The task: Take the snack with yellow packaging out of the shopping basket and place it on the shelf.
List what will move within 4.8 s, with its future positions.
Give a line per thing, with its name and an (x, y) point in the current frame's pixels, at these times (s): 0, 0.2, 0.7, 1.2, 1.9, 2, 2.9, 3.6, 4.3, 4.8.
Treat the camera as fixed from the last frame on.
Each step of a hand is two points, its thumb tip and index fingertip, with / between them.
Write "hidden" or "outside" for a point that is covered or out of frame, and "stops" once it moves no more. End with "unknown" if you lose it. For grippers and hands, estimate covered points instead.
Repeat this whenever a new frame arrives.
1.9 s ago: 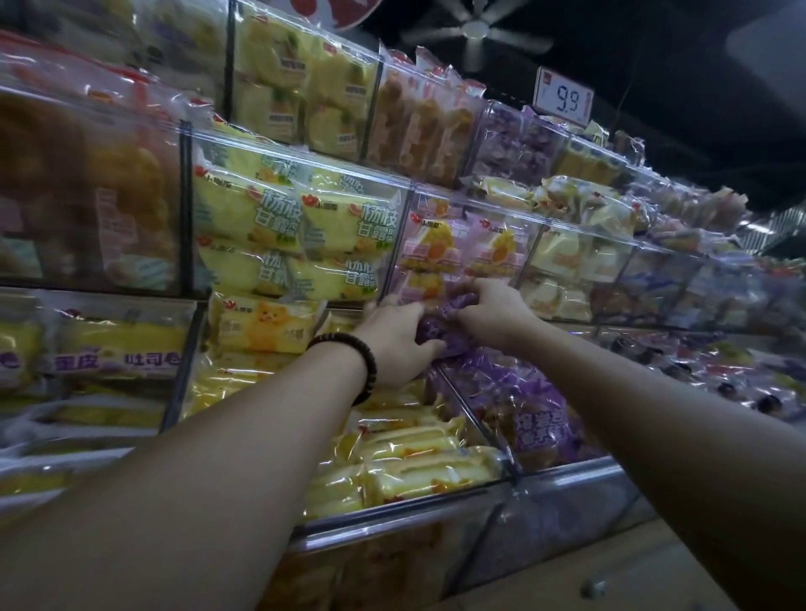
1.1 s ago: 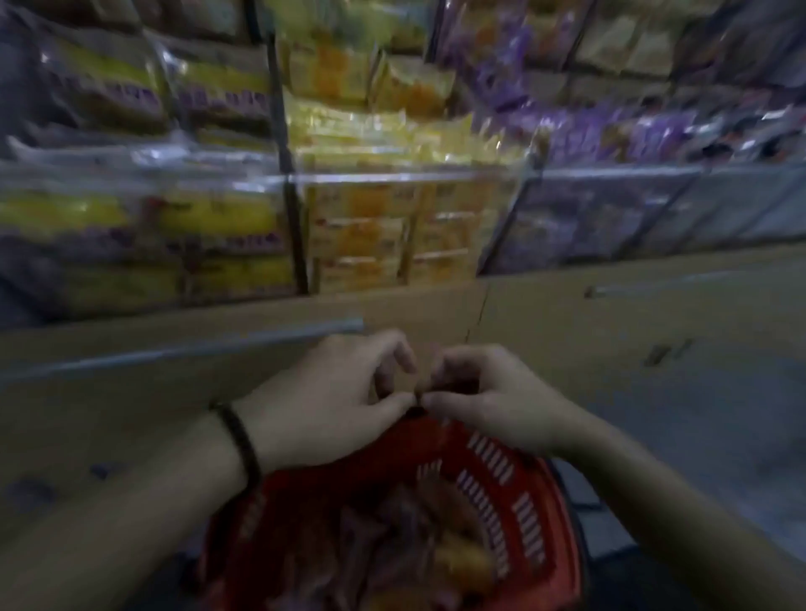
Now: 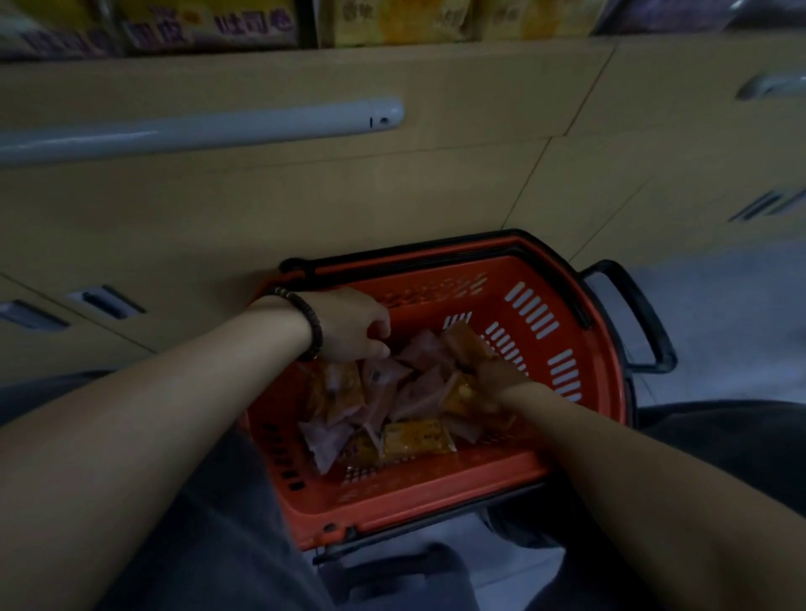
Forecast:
yellow bear cake packet: (458, 396) (442, 365) (428, 293) (383, 201) (394, 196) (410, 161) outside outside outside outside
yellow bear cake packet: (466, 398) (451, 368) (458, 324) (504, 209) (490, 147) (524, 124) outside outside outside outside
left hand: (392, 349)/(387, 333) (398, 352)/(395, 326) (432, 294)/(411, 289) (386, 174)/(368, 165) (440, 234)/(402, 192) (468, 194)/(445, 101) outside outside unknown
right hand: (464, 395)/(473, 370) (452, 388)/(456, 362) (455, 322)/(435, 306) (532, 243)/(522, 179) (524, 153)/(532, 93) (583, 102)/(581, 44) unknown

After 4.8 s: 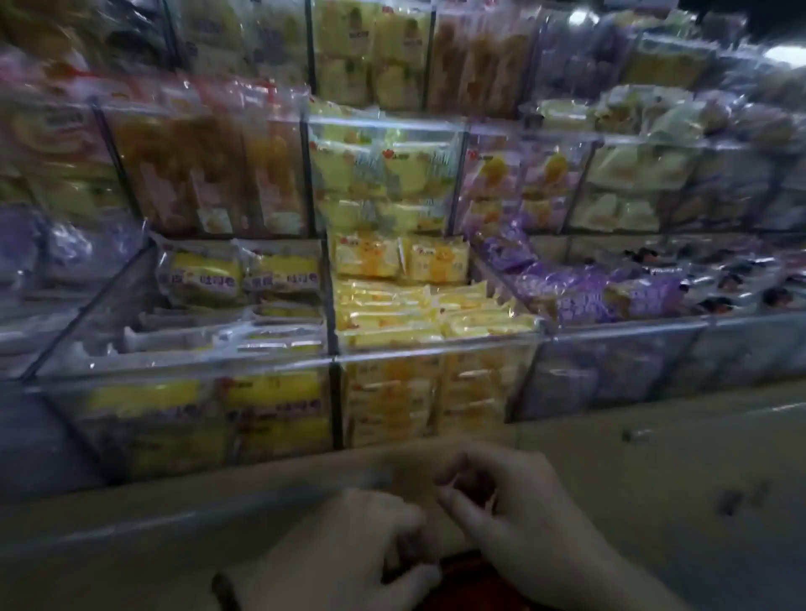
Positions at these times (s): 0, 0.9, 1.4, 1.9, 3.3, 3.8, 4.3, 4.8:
yellow bear cake packet: hidden hidden hidden hidden (386, 610) (389, 585) (374, 555) (397, 586)
yellow bear cake packet: outside outside outside outside (422, 573) (439, 586) (460, 528) (435, 519)
left hand: (445, 572)/(435, 562) outside outside outside (384, 569)/(394, 577) (375, 548)/(392, 558) (378, 536)/(390, 536) (429, 554)/(409, 532)
right hand: (442, 493)/(445, 490) outside outside outside (450, 595)/(434, 560) (448, 586)/(437, 551) (470, 544)/(455, 540) (434, 537)/(485, 454)

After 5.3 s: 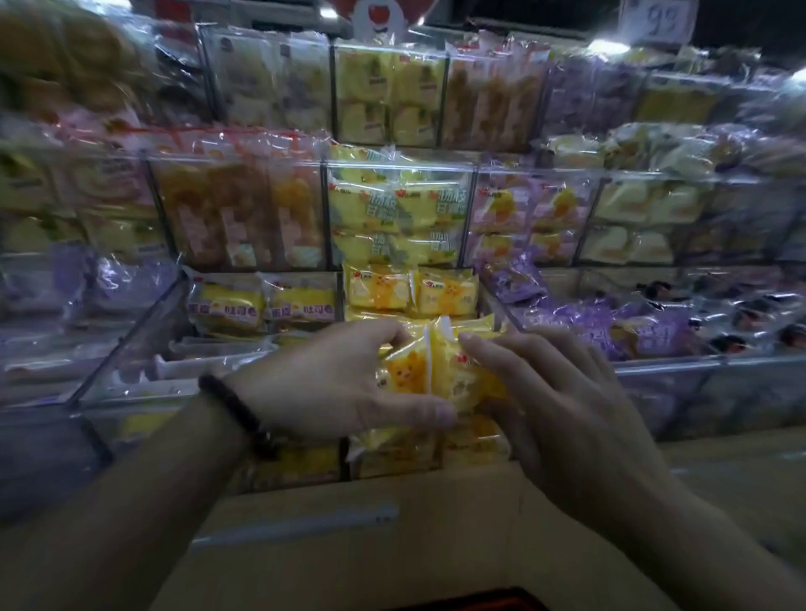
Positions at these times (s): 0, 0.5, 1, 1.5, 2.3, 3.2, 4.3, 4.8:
yellow bear cake packet: (405, 374) (398, 290) (395, 296) (387, 296) stops
yellow bear cake packet: (463, 368) (460, 257) (438, 295) (455, 299) stops
clear-wrapped yellow toast roll: hidden hidden hidden hidden hidden hidden outside (512, 601)
left hand: (467, 416)/(434, 352) (397, 298)/(399, 265) (400, 295)/(404, 274) (416, 269)/(424, 248) outside outside outside unknown
right hand: (486, 399)/(474, 334) (468, 274)/(456, 216) (462, 295)/(424, 274) (471, 296)/(460, 268) outside outside outside (535, 594)/(513, 524)

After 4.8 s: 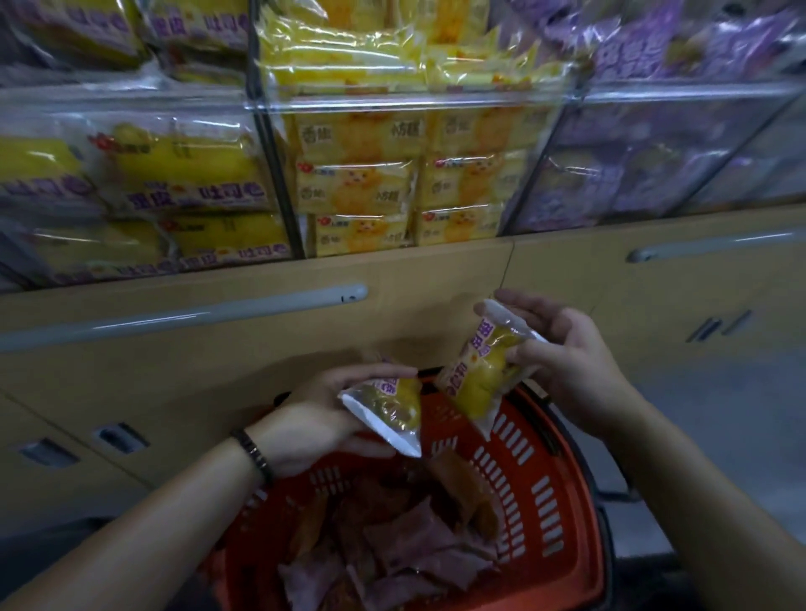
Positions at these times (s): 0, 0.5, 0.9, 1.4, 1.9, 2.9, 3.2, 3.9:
clear-wrapped yellow toast roll: (389, 410) (390, 390) (384, 396) (230, 365) outside outside outside outside
clear-wrapped yellow toast roll: (489, 364) (501, 355) (463, 382) (387, 337) outside outside outside outside
right hand: (512, 358)/(495, 300) (523, 296)/(501, 297) (449, 401)/(448, 372) (396, 388)/(381, 284) outside outside (198, 13)/outside (291, 233)/(278, 225)

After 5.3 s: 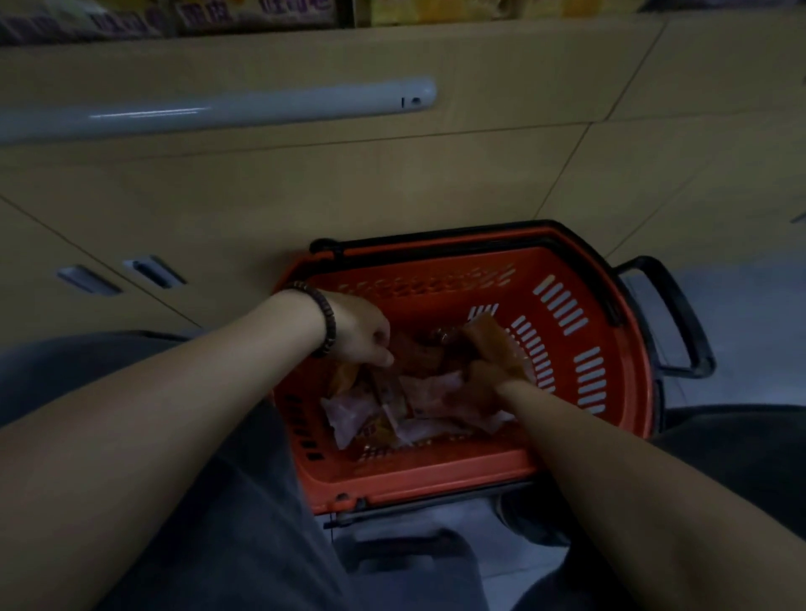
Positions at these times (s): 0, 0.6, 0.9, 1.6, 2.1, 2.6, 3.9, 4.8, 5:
clear-wrapped yellow toast roll: (435, 393) (392, 302) (405, 314) (406, 304) (406, 284) (414, 235) hidden outside outside
clear-wrapped yellow toast roll: hidden (473, 412) (473, 412) (460, 375) (517, 279) (543, 258) hidden outside outside
left hand: (396, 357)/(380, 351) (423, 348)/(407, 331) (426, 346)/(409, 340) (425, 298)/(402, 254) (401, 247)/(400, 267) (424, 231)/(430, 228) unknown
right hand: (451, 390)/(460, 375) (410, 290)/(407, 325) (454, 382)/(447, 361) (468, 375)/(462, 380) (571, 294)/(526, 295) (564, 272)/(535, 253) unknown

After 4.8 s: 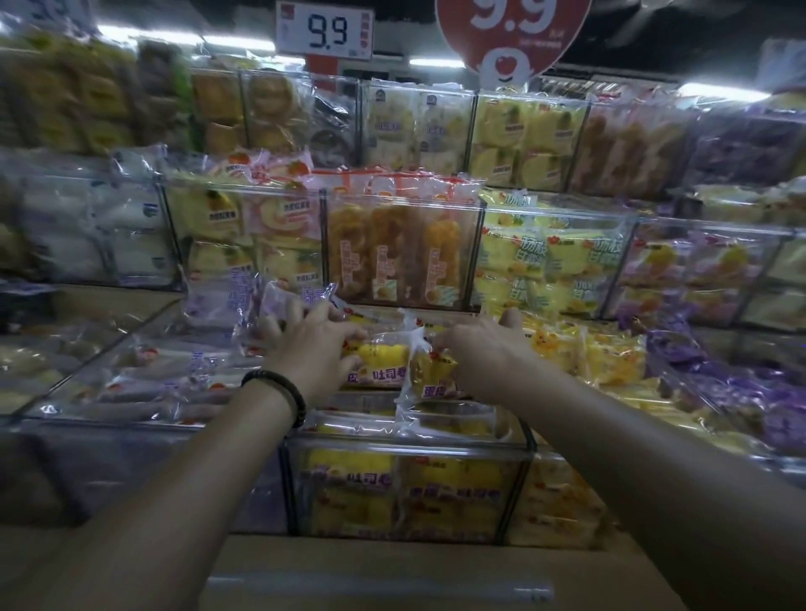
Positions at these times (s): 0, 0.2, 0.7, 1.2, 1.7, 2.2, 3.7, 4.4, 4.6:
clear-wrapped yellow toast roll: (435, 374) (442, 372) (460, 374) stops
clear-wrapped yellow toast roll: hidden hidden hidden hidden hidden hidden outside (589, 584) (604, 523)
yellow bear cake packet: hidden hidden hidden outside outside outside outside (709, 579) (694, 486)
left hand: (368, 353)/(368, 332) (368, 355)/(374, 324) (557, 592)/(571, 584) outside outside outside outside (644, 548)/(582, 490) (651, 515)/(590, 452)
right hand: (464, 369)/(431, 345) (466, 380)/(446, 326) (582, 561)/(591, 572) outside outside outside outside (697, 591)/(678, 490) (690, 499)/(676, 432)

